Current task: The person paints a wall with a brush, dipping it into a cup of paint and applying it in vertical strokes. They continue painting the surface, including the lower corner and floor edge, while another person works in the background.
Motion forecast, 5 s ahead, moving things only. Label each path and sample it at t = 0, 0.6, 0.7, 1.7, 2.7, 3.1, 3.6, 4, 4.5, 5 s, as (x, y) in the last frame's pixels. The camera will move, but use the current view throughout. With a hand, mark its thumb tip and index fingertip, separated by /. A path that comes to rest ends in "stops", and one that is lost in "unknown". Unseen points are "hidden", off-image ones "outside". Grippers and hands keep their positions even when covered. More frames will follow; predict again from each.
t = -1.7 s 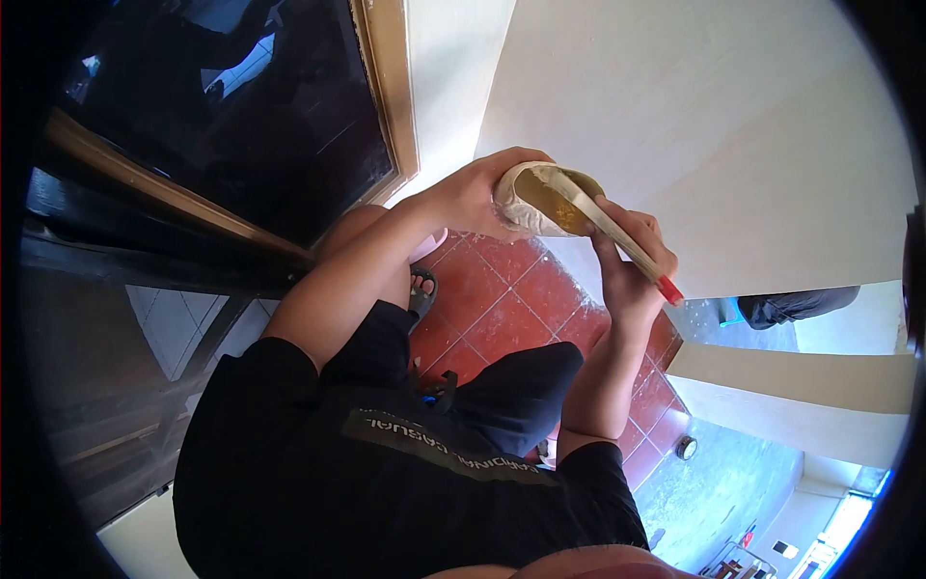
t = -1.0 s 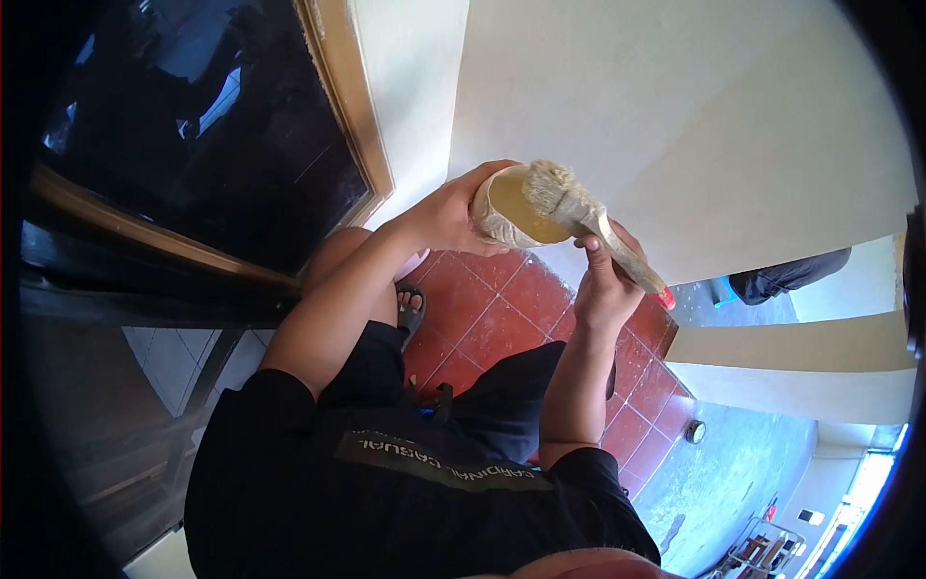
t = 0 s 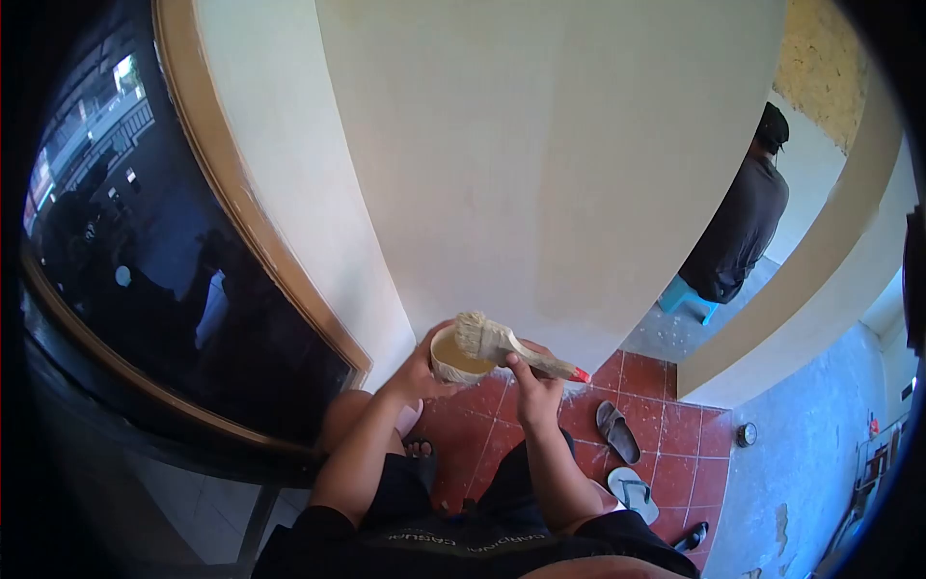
paint-coated plastic cup: (457, 358) (467, 357) (466, 354) (449, 361) (437, 350) (426, 332) (436, 314) (426, 316) (426, 314) (425, 330)
paintbrush with red-tipped handle: (514, 349) (521, 338) (520, 334) (517, 356) (501, 344) (500, 313) (550, 201) outside outside (493, 161)
left hand: (465, 389)/(456, 321) (474, 386)/(468, 328) (474, 382)/(464, 325) (464, 391)/(451, 330) (436, 384)/(439, 311) (423, 370)/(426, 298) (426, 359)/(440, 288) (423, 357)/(429, 293) (422, 349)/(427, 293) (421, 363)/(428, 309)
right hand: (510, 358)/(514, 345) (517, 347)/(524, 331) (519, 344)/(526, 327) (518, 364)/(529, 349) (500, 356)/(511, 335) (502, 321)/(510, 296) (558, 213)/(554, 192) outside outside (506, 174)/(479, 144)

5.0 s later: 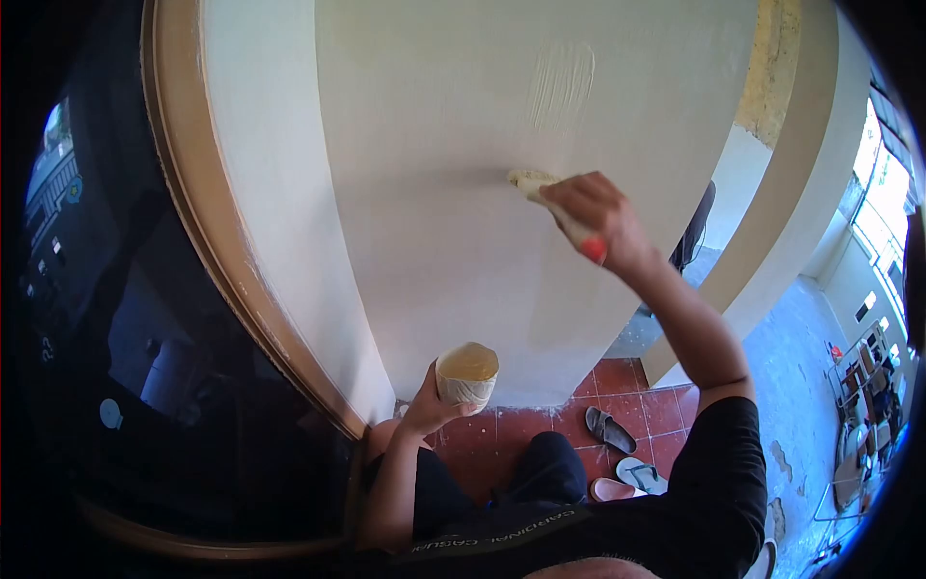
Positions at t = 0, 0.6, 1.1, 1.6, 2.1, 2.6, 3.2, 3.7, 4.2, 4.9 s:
paint-coated plastic cup: (466, 376) (479, 386) (472, 392) (459, 394) (434, 403) stops
paintbrush with red-tipped handle: (557, 207) (626, 36) (538, 242) (545, 214) (536, 217) (510, 360) (526, 331) (531, 281) (528, 296) (502, 287)
left hand: (476, 407)/(458, 356) (486, 417)/(472, 364) (479, 421)/(463, 368) (467, 426)/(450, 377) (448, 427)/(426, 391) (441, 431)/(416, 396) (442, 427)/(419, 395) (442, 428)/(420, 394) stops
right hand: (565, 218)/(548, 192) (584, 29)/(583, 11) (546, 252)/(531, 233) (554, 224)/(534, 205) (544, 223)/(532, 203) (516, 365)/(503, 351) (526, 339)/(518, 327) (534, 289)/(525, 271) (526, 302)/(520, 290) (513, 295)/(496, 283)

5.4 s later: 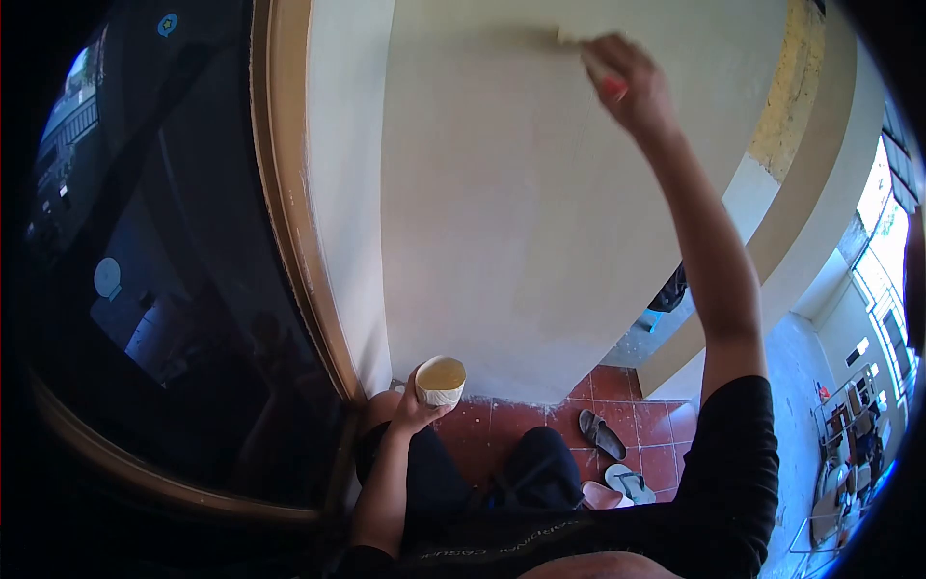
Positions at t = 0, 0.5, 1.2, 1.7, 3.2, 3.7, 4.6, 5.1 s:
paintbrush with red-tipped handle: (590, 58) (559, 133) (543, 192) (509, 320) (506, 331) (509, 336) (590, 156) (596, 101)
right hand: (592, 70)/(583, 51) (555, 138)/(555, 121) (542, 201)/(542, 186) (512, 330)/(504, 319) (513, 337)/(505, 329) (512, 347)/(504, 333) (596, 176)/(585, 156) (601, 106)/(595, 87)

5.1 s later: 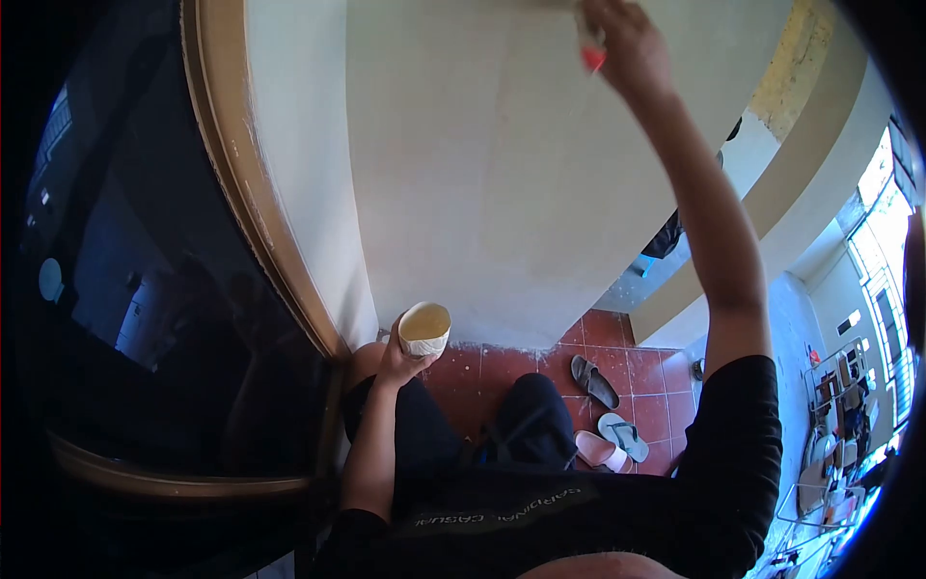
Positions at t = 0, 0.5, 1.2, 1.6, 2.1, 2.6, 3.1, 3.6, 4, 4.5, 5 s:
paintbrush with red-tipped handle: (586, 23) (560, 110) (523, 240) (522, 271) (546, 218) (508, 283) (499, 260) (518, 216) (495, 260) (542, 56) outside
right hand: (592, 29)/(584, 8) (567, 118)/(555, 92) (531, 251)/(524, 234) (524, 284)/(520, 273) (546, 230)/(544, 218) (511, 287)/(508, 281) (502, 273)/(496, 263) (520, 228)/(517, 216) (499, 270)/(494, 260) (548, 75)/(540, 56) outside

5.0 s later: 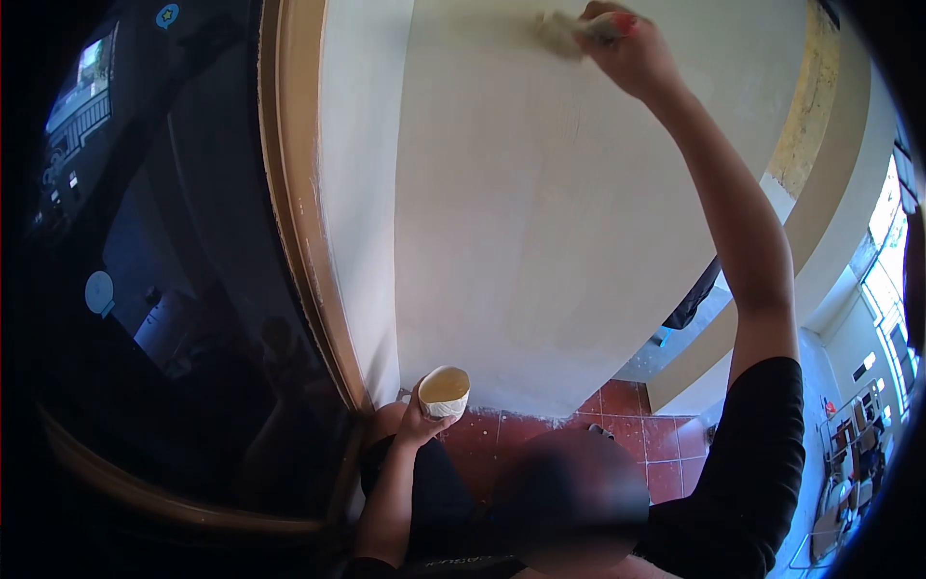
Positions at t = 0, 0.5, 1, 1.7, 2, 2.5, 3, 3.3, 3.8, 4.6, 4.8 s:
paintbrush with red-tipped handle: (586, 30) (554, 133) (544, 166) (518, 236) (537, 154) (516, 264) (595, 118) (634, 106) (592, 186) (536, 190) (538, 200)
right hand: (585, 42)/(586, 26) (548, 146)/(552, 127) (553, 181)/(535, 160) (526, 248)/(519, 236) (547, 162)/(543, 147) (529, 266)/(518, 252) (592, 122)/(599, 113) (645, 121)/(631, 97) (594, 194)/(586, 175) (541, 194)/(537, 181) (543, 212)/(537, 192)

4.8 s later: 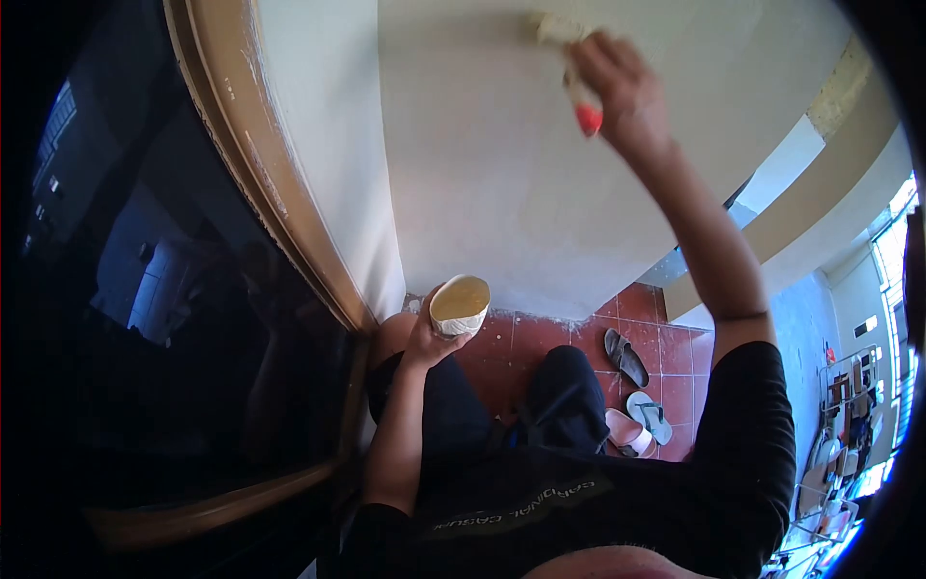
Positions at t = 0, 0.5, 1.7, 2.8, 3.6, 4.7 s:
paint-coated plastic cup: (459, 307) (459, 308) (453, 304) (433, 305) (441, 312) (444, 312)
paintbrush with red-tipped handle: (573, 62) (536, 139) (541, 210) (689, 140) (644, 79) (592, 6)
left hand: (470, 336)/(447, 286) (469, 338)/(447, 288) (465, 333)/(442, 290) (446, 331)/(422, 295) (455, 341)/(431, 303) (455, 341)/(431, 300)
right hand: (580, 79)/(572, 51) (550, 148)/(545, 132) (546, 219)/(543, 204) (678, 139)/(689, 126) (649, 100)/(634, 58) (598, 21)/outside

